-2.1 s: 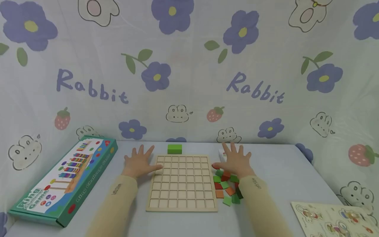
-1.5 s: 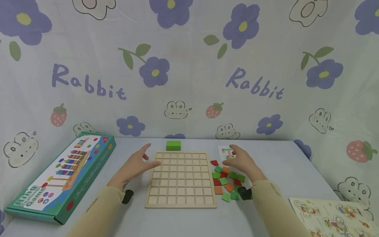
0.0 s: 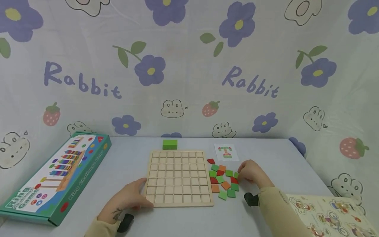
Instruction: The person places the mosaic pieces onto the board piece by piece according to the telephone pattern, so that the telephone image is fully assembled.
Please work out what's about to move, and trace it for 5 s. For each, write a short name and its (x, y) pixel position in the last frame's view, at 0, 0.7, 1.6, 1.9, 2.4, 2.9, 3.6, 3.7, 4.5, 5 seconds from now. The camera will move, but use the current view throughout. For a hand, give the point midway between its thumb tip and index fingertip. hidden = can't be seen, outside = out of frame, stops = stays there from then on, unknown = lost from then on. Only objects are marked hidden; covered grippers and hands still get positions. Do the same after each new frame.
green square tile: (236, 175) (238, 170) (197, 163) (195, 165) stops
red quarter-circle tile: (211, 161) (211, 161) (211, 161) (211, 161) (211, 161) (211, 161) (211, 161) (211, 161) (210, 160) (204, 146)
right hand: (237, 171) (238, 166) (200, 157) (198, 159) (198, 161) (205, 154) (221, 157) (218, 156) (213, 158) (206, 145)

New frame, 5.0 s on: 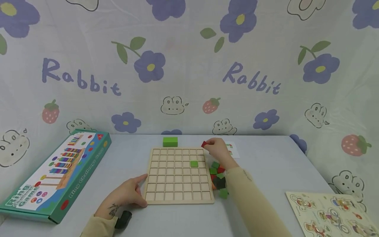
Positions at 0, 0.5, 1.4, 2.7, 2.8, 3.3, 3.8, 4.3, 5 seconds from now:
red quarter-circle tile: (204, 144) (194, 154) (192, 157) stops
light green square tile: (224, 194) (224, 194) (224, 194) (224, 194) (224, 194) (224, 194) (223, 193) (217, 177) (189, 154)
right hand: (207, 143) (199, 151) (197, 154) (231, 155) (232, 158) (234, 172) (225, 188) (218, 174) (193, 152)

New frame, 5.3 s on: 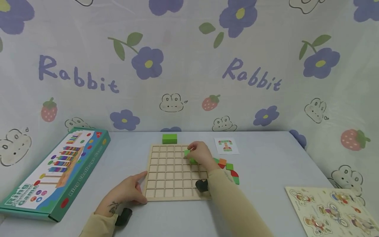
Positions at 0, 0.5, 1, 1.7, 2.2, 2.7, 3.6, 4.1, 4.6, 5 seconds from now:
green square tile: (229, 167) (229, 167) (229, 167) (229, 167) (228, 166) (221, 155) (181, 151) (178, 153) stops
right hand: (191, 150) (190, 151) (193, 142) (227, 153) (229, 165) (220, 153) (184, 148) (182, 150) (182, 145) (201, 144)

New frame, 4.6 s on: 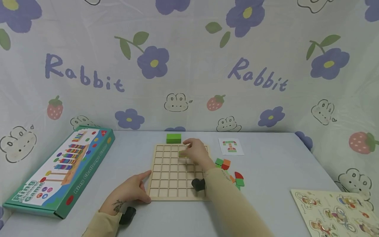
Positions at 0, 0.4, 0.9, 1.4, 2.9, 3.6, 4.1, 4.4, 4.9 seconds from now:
darker green square tile: (240, 182) (240, 182) (240, 182) (240, 181) (218, 158) (182, 150) (177, 153) stops
right hand: (186, 145) (205, 144) (236, 167) (242, 178) (221, 156) (187, 146) (181, 149) stops

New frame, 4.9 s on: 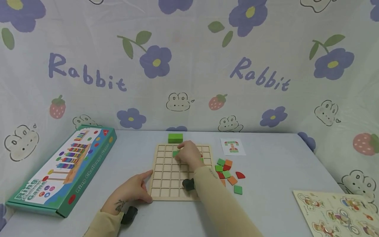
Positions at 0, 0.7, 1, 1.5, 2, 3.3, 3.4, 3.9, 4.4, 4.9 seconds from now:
red quarter-circle tile: (240, 175) (240, 175) (240, 175) (238, 175) (238, 173) (170, 150) (169, 151) (168, 154) stops
right hand: (181, 149) (211, 146) (231, 158) (238, 170) (239, 171) (176, 146) (175, 146) (174, 149) (174, 149) (175, 146)

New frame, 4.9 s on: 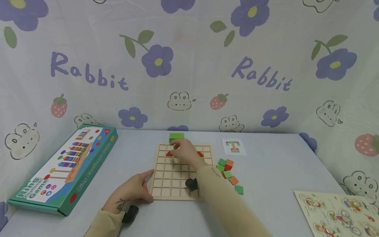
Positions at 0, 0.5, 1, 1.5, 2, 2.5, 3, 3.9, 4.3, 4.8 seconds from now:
darker green square tile: (239, 190) (239, 190) (239, 190) (239, 189) (239, 189) (217, 162) (181, 155) (170, 159) stops
right hand: (176, 145) (208, 148) (236, 171) (239, 183) (239, 184) (218, 159) (186, 152) (175, 155) (174, 156) (179, 149)

